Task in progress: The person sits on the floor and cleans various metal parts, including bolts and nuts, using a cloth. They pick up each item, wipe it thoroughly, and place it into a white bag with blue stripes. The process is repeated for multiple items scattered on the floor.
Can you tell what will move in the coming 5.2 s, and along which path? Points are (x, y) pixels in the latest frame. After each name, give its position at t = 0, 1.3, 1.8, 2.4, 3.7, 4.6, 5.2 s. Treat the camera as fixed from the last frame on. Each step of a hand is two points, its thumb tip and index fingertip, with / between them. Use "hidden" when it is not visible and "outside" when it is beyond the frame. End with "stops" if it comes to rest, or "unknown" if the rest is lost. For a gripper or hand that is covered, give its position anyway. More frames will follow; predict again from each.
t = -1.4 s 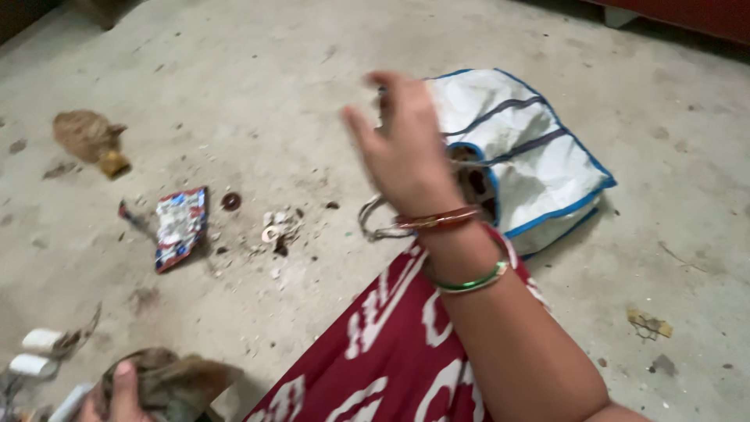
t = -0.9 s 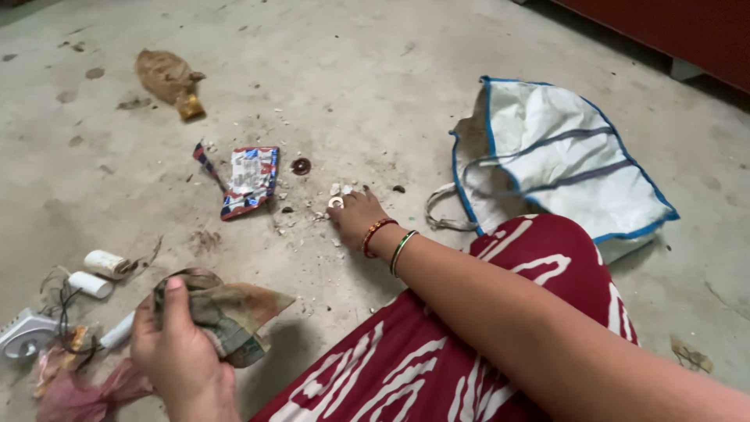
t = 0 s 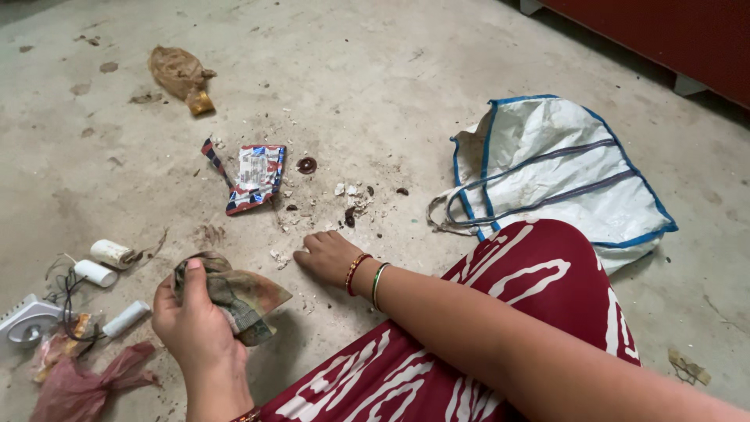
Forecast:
dirty olive-brown cloth: (234, 298) (266, 313) (297, 302) (301, 277) (296, 274) (328, 277) (375, 265)
left hand: (190, 263)/(193, 264) (224, 277)/(229, 280) (266, 280)/(272, 274) (276, 265)/(263, 256) (354, 260)/(337, 224) (316, 261)/(302, 232) (382, 252)/(372, 235)
right hand: (312, 262)/(304, 257) (341, 266)/(332, 258) (320, 241)/(320, 239) (320, 277)/(292, 262) (362, 208)/(317, 206) (378, 199)/(308, 201) (372, 177)/(327, 177)

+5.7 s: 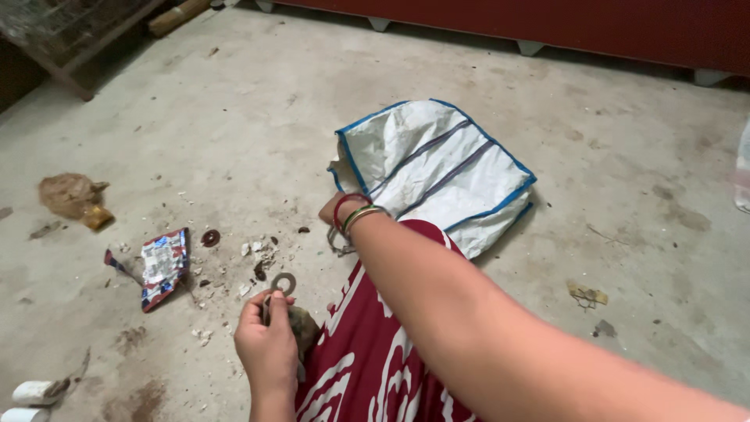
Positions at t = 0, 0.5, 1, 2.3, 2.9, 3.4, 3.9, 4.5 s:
dirty olive-brown cloth: (300, 331) (313, 319) hidden (179, 381) (235, 301) (246, 331) (191, 351) (203, 317)
metal washer: (284, 284) (300, 267) (413, 191) hidden hidden hidden hidden hidden
torn red, white and blue wrapper: (164, 267) (164, 267) (164, 267) (131, 312) (154, 309) (171, 308) stops
left hand: (276, 292)/(282, 292) (293, 276)/(298, 278) (403, 200)/(398, 202) (154, 334)/(136, 328) (187, 267)/(172, 255) (164, 293)/(152, 283) (128, 301)/(131, 289) (234, 249)/(225, 246)
right hand: (319, 214)/(335, 213) (324, 159)/(354, 130) (426, 64)/(449, 50) (312, 177)/(336, 162) (315, 209)/(333, 187) (367, 194)/(366, 179) (383, 279)/(378, 243) (400, 283)/(395, 251)

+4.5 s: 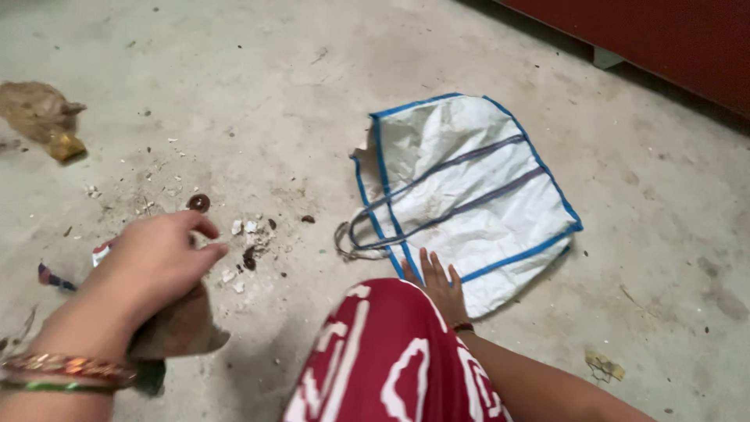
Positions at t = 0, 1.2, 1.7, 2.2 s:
dirty olive-brown cloth: (173, 334) (188, 241) (182, 326) hidden
white bag with blue stripes: (466, 199) (466, 199) (466, 199) (476, 261)
left hand: (224, 250)/(212, 238) (211, 268)/(200, 273) (167, 352)/(174, 340) unknown
right hand: (403, 293)/(405, 258) (415, 325)/(422, 291) (416, 317)/(419, 293) (484, 295)/(486, 306)

